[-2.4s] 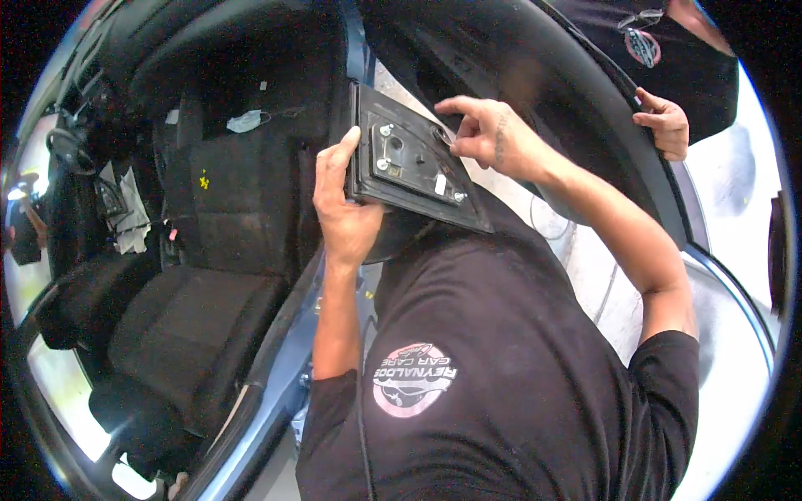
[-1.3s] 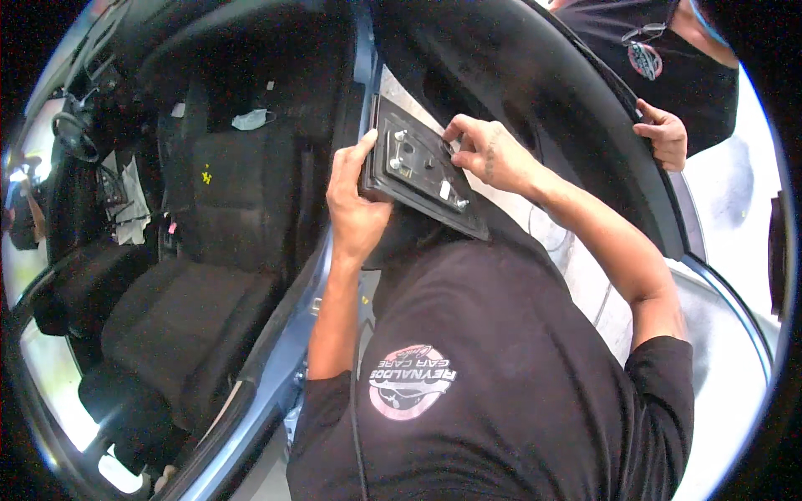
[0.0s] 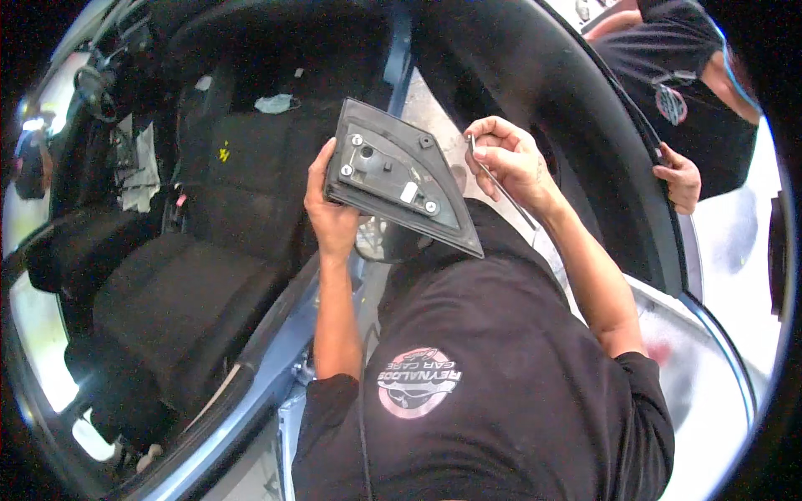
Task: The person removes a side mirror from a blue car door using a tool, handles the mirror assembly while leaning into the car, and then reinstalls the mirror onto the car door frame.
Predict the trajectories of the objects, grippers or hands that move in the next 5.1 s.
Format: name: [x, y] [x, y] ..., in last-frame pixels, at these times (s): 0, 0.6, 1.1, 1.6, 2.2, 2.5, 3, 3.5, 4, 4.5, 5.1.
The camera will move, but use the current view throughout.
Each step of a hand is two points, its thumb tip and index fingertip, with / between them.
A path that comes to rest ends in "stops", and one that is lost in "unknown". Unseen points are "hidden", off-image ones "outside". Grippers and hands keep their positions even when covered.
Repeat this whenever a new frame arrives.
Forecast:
blue side mirror with black base: [395, 185] [362, 251] [367, 254] [371, 261] [399, 271] [422, 273] [449, 267] [465, 304] [433, 301] [388, 298] [399, 307]
L-shaped metal wrench: [499, 184] [475, 190] [471, 230] [457, 224] [279, 146] hidden hidden hidden [295, 173] hidden hidden
left hand: [362, 181]/[335, 141] [327, 242]/[309, 223] [333, 245]/[316, 228] [338, 259]/[322, 238] [371, 266]/[362, 254] [394, 266]/[390, 255] [433, 271]/[417, 260] [448, 295]/[439, 289] [420, 284]/[417, 274] [391, 282]/[388, 281] [410, 289]/[412, 286]
right hand: [477, 150]/[467, 139] [447, 157]/[438, 157] [459, 225]/[456, 227] [456, 227]/[452, 216] [281, 193]/[275, 191] [406, 185]/[393, 178] [488, 317]/[492, 316] [488, 370]/[485, 369] [521, 327]/[520, 318] [548, 289]/[548, 274] [586, 261]/[595, 247]

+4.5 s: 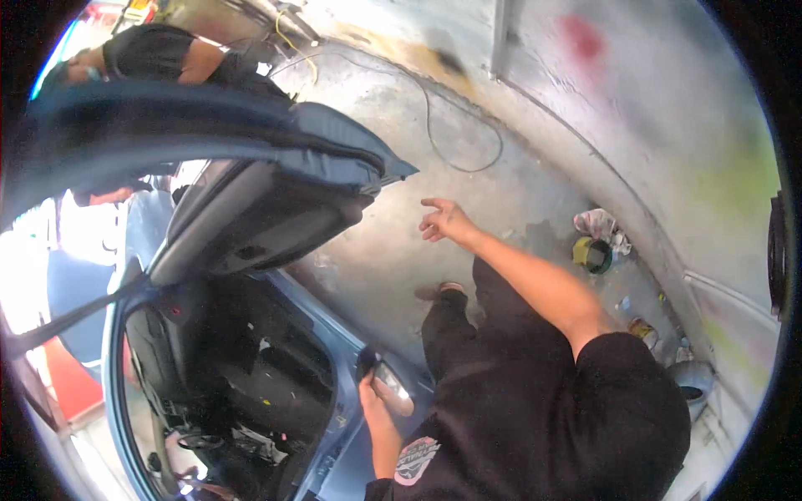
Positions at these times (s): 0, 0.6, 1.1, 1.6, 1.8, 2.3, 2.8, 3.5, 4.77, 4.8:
blue side mirror with black base: [385, 380] [403, 372] [423, 363] [431, 356] [432, 347] [422, 336] [421, 337] [428, 350] [352, 364] [355, 368]
left hand: [367, 374]/[373, 370] [390, 357]/[395, 349] [403, 340]/[409, 333] [414, 342]/[421, 329] [414, 345]/[421, 329] [427, 339]/[422, 329] [423, 343]/[421, 335] [422, 348]/[424, 340] [330, 376]/[328, 366] [329, 371]/[327, 363]
right hand: [426, 220]/[421, 204] [403, 152]/[397, 126] [381, 104]/[373, 90] [373, 97]/[367, 89] [375, 97]/[375, 93] [378, 93]/[377, 90] [378, 86]/[378, 85] [335, 75]/[333, 85] [415, 226]/[417, 227] [405, 236]/[406, 237]

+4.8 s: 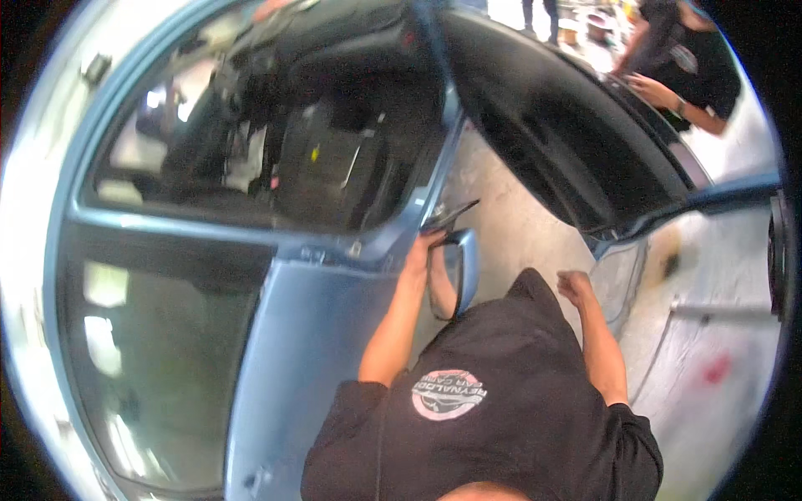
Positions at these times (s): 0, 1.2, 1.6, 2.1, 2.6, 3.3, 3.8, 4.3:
blue side mirror with black base: [452, 261] [388, 169] [381, 43] outside outside outside outside outside
left hand: [441, 234]/[444, 229] [364, 168]/[357, 171] [369, 58]/[344, 57] outside outside outside outside outside
right hand: [567, 272]/[565, 272] [379, 120]/[378, 120] [407, 48]/[416, 31] outside outside outside outside outside

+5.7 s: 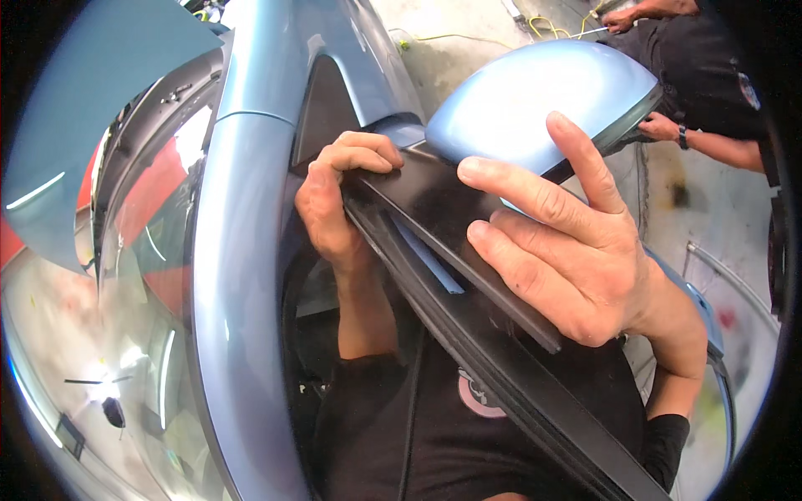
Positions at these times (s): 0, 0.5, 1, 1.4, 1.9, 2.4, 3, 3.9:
blue side mirror with black base: [508, 144] [502, 141] [495, 147] [493, 148] [476, 151] [480, 141] [494, 147] [489, 154]
left hand: [311, 170]/[383, 163] [309, 149]/[382, 167] [300, 149]/[379, 170] [293, 163]/[387, 181] [284, 154]/[381, 177] [285, 154]/[386, 174] [283, 155]/[393, 177] [295, 151]/[390, 174]
right hand: [505, 252]/[501, 228] [518, 285]/[486, 241] [533, 291]/[522, 249] [521, 265]/[505, 236] [500, 255]/[481, 216] [505, 243]/[479, 204] [516, 251]/[489, 201] [511, 244]/[476, 197]

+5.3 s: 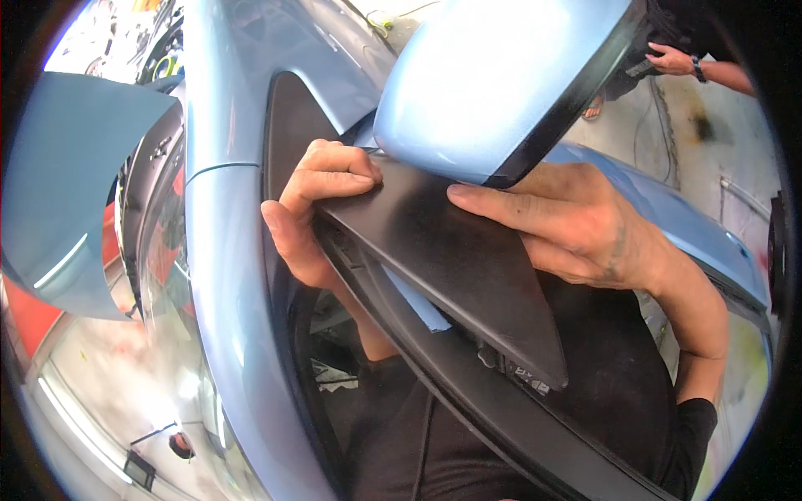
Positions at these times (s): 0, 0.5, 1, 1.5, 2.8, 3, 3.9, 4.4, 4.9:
blue side mirror with black base: [474, 144] [479, 126] [483, 130] [477, 150] [469, 87] [472, 87] [504, 63] [517, 136] [552, 142]
left hand: [254, 217]/[370, 188] [254, 204]/[370, 180] [251, 208]/[372, 175] [251, 219]/[365, 191] [270, 193]/[349, 153] [269, 181]/[354, 149] [256, 155]/[308, 125] [255, 220]/[338, 189] [231, 281]/[299, 197]
right hand: [521, 240]/[466, 195] [524, 230]/[471, 188] [522, 220]/[482, 184] [521, 245]/[474, 199] [500, 244]/[443, 179] [487, 230]/[448, 159] [544, 220]/[489, 118] [485, 319]/[427, 246] [471, 292]/[413, 274]

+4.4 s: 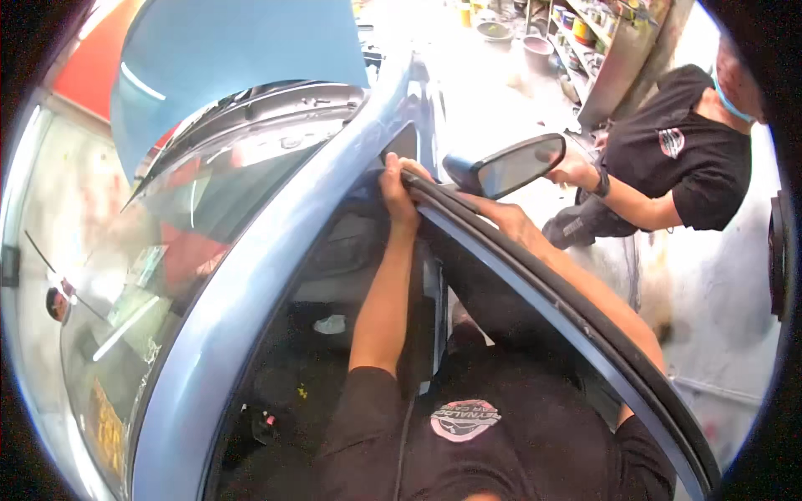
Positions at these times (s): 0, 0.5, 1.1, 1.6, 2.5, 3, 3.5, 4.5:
blue side mirror with black base: [501, 169] [509, 160] [524, 181] [531, 176] [543, 173] [541, 179] [540, 176] hidden
left hand: [388, 158]/[422, 179] [387, 149]/[424, 155] [402, 153]/[411, 145] [343, 76]/[336, 78] [315, 105]/[313, 98] [303, 104]/[311, 102] [284, 108]/[285, 110] [489, 284]/[494, 274]
right hand: [467, 238]/[457, 195] [465, 221]/[454, 187] [472, 233]/[460, 211] [483, 233]/[469, 209] [506, 268]/[502, 207] [506, 271]/[501, 209] [500, 264]/[497, 209] [501, 215]/[501, 192]

